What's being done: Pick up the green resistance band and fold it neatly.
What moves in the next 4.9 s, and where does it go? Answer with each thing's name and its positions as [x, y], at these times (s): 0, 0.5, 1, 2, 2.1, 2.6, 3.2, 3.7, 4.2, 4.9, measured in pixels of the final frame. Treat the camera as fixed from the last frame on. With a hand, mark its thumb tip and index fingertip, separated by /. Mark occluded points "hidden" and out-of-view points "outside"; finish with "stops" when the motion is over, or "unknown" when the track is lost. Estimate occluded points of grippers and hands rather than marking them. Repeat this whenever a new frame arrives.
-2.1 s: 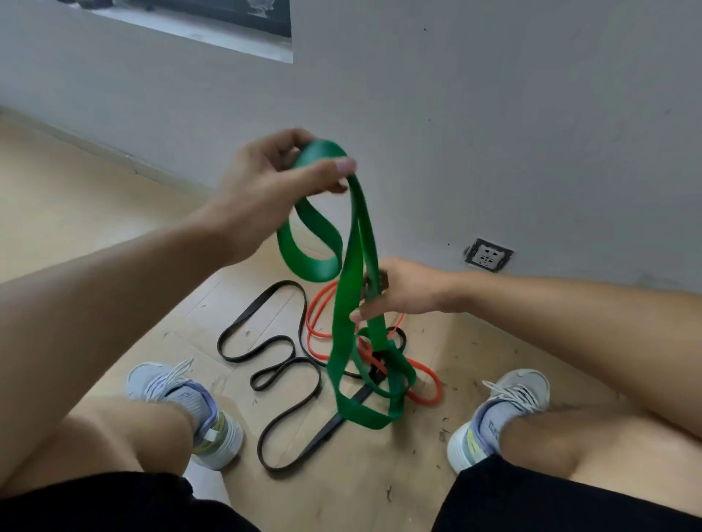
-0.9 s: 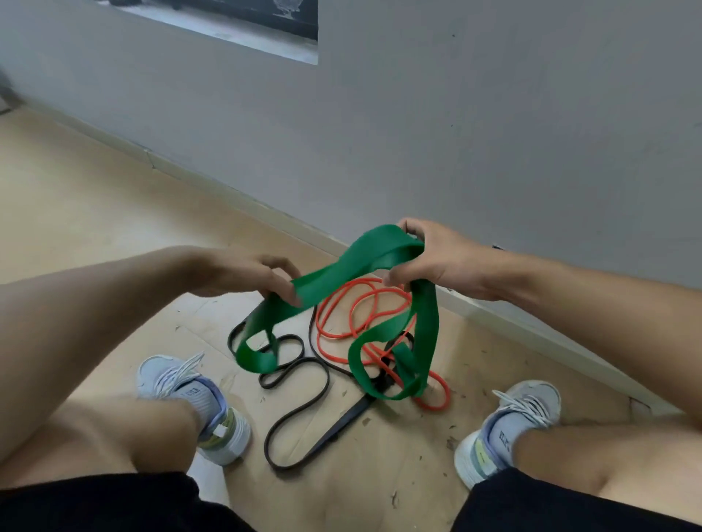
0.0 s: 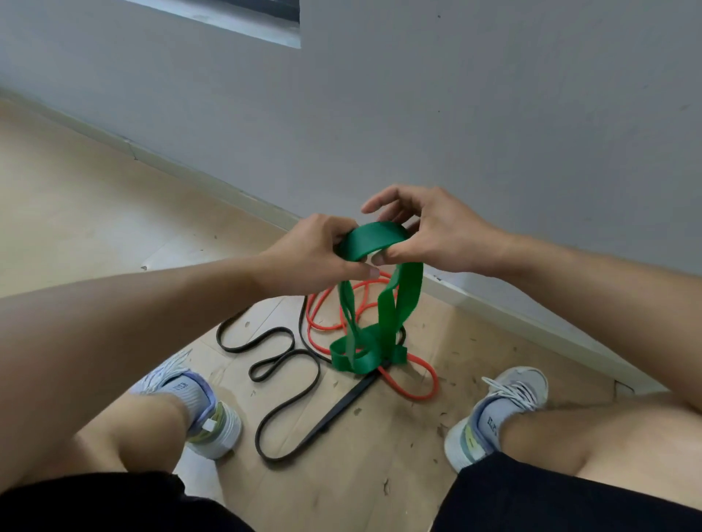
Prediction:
green resistance band: [389, 294] [366, 265] [357, 308] [356, 246] [354, 248] [284, 257] [291, 250] [318, 271] [334, 249] [334, 280]
left hand: [382, 272]/[363, 261] [377, 203]/[372, 195] [360, 268]/[341, 254] [374, 151]/[352, 157] [357, 139]/[338, 151] [214, 127]/[206, 148] [231, 147]/[218, 160] [303, 210]/[294, 209] [335, 234]/[318, 228] [403, 192]/[365, 194]
right hand: [376, 257]/[364, 214] [356, 309]/[360, 302] [375, 262]/[369, 259] [368, 290]/[369, 294] [370, 302]/[365, 296] [402, 360]/[388, 335] [447, 272]/[437, 266] [413, 310]/[420, 277] [335, 259]/[340, 238] [298, 303]/[310, 278]

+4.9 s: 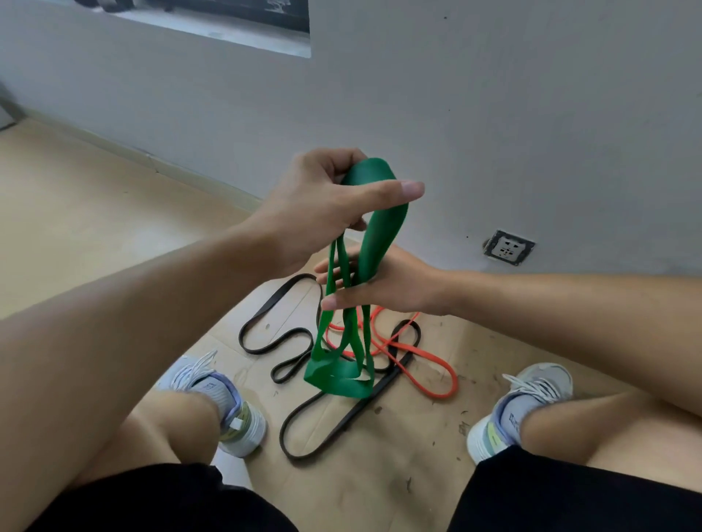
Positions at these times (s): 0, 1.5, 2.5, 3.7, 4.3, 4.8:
green resistance band: [353, 280] [347, 294] [361, 230] [355, 286] [365, 240] [359, 228]
left hand: [419, 192]/[382, 196] [422, 205]/[374, 224] [279, 127]/[271, 145] [374, 277]/[352, 264] [354, 204]/[358, 204] [340, 228]/[334, 223]
right hand: [320, 302]/[330, 279] [326, 333]/[318, 305] [368, 258]/[364, 233] [377, 308]/[364, 282] [351, 284]/[352, 245] [387, 227]/[387, 204]

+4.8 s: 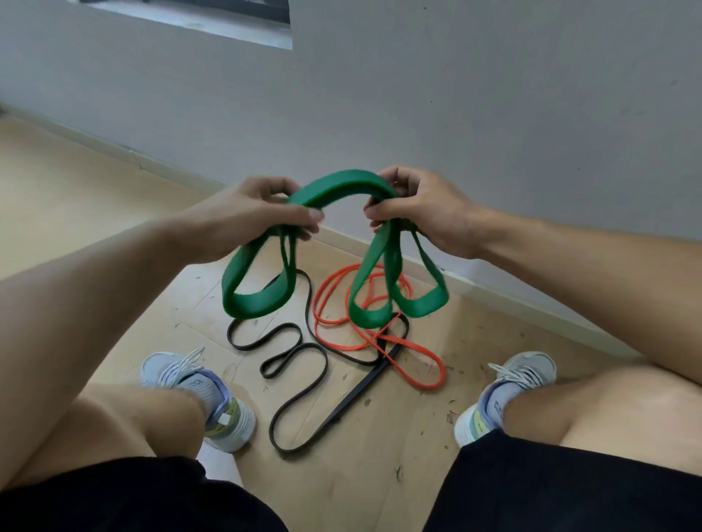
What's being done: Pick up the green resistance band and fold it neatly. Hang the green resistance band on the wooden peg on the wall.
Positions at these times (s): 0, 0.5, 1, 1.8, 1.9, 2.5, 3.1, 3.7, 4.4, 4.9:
green resistance band: [340, 219] [365, 263] [359, 264] [371, 268] [372, 266] [449, 119] outside hidden outside outside
left hand: [319, 220]/[315, 215] [358, 244]/[350, 235] [353, 251]/[339, 227] [358, 212]/[336, 185] [357, 206]/[339, 181] [458, 11]/outside unknown
right hand: [368, 219]/[368, 196] [371, 247]/[366, 216] [357, 235]/[359, 209] [370, 220]/[384, 202] [370, 225]/[382, 202] [461, 36]/outside unknown

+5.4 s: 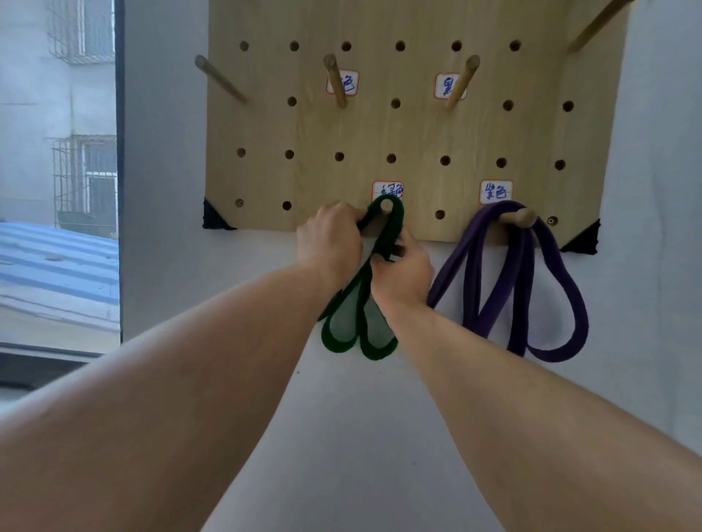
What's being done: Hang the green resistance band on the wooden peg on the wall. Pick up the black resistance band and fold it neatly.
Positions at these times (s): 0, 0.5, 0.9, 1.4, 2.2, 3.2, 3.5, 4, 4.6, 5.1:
green resistance band: [365, 276] [380, 285] [386, 288] [392, 284] [372, 279] hidden hidden hidden hidden hidden
left hand: [352, 219]/[366, 203] [362, 245]/[371, 225] [390, 265]/[367, 193] [384, 282]/[367, 203] [308, 407]/[304, 330] outside outside outside outside outside
right hand: [380, 250]/[383, 230] [397, 248]/[410, 218] [403, 227]/[404, 182] [405, 226]/[388, 183] [371, 386]/[349, 361] outside outside outside outside outside

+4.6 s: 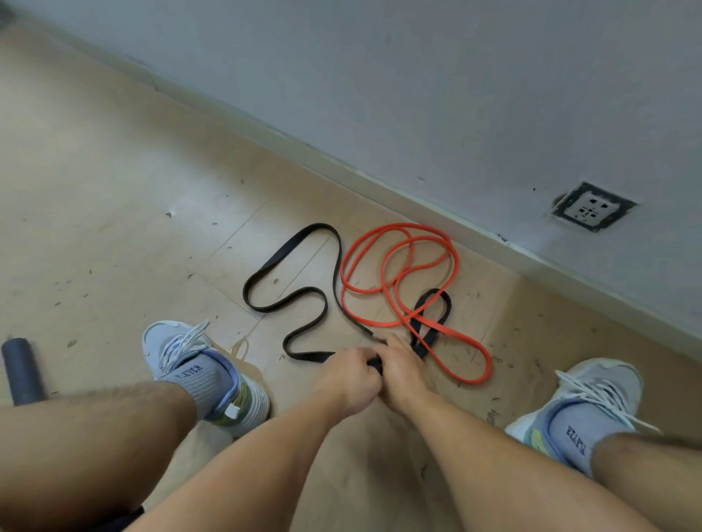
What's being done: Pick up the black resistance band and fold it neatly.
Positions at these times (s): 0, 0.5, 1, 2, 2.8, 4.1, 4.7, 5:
black resistance band: [335, 313] [468, 241] outside [442, 175] [449, 226] [503, 234] [449, 300] [469, 285]
left hand: [371, 372]/[383, 369] [488, 109]/[531, 125] [269, 202]/[294, 211] [388, 224]/[398, 214] [409, 245]/[407, 263] [445, 197]/[442, 202] [440, 233]/[435, 211] [407, 192]/[405, 170]
right hand: [374, 368]/[362, 350] [408, 252]/[411, 276] outside [452, 184]/[486, 177] [513, 209]/[484, 222] [458, 197]/[487, 178] [428, 283]/[436, 248] [420, 298]/[444, 284]

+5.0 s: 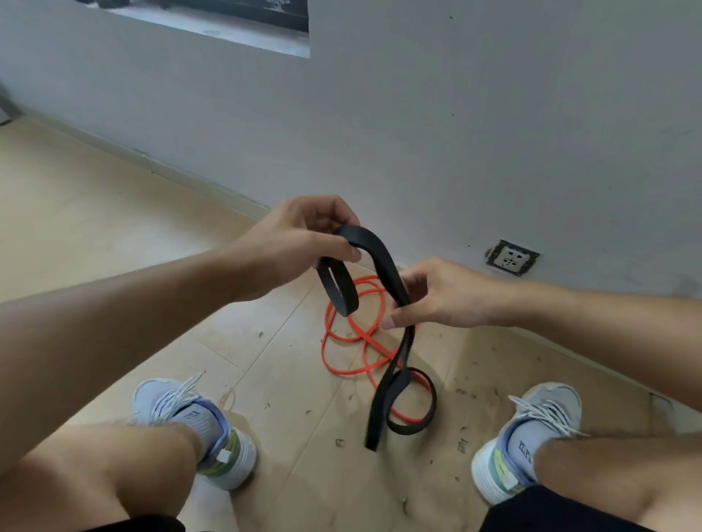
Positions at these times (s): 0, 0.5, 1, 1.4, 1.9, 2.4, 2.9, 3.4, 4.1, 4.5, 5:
black resistance band: [397, 313] [377, 293] [371, 263] [355, 291] [375, 327] [367, 307] [369, 286] [368, 286] [384, 269] [362, 328] [330, 328]
left hand: [358, 258]/[357, 244] [396, 284]/[364, 278] [382, 273]/[355, 261] [388, 244]/[379, 242] [425, 276]/[383, 271] [428, 210]/[363, 165] [393, 178]/[360, 159] [414, 172]/[394, 147] [300, 221]/[302, 191] [372, 347]/[363, 276] [341, 326]/[314, 327]
right hand: [374, 327]/[393, 318] [378, 291]/[387, 280] [389, 288]/[395, 270] [379, 270]/[381, 258] [362, 332]/[356, 300] [340, 329]/[348, 320] [340, 299]/[361, 284] [310, 301]/[326, 293] [377, 288]/[389, 249] [366, 336]/[381, 289] [364, 325]/[349, 320]

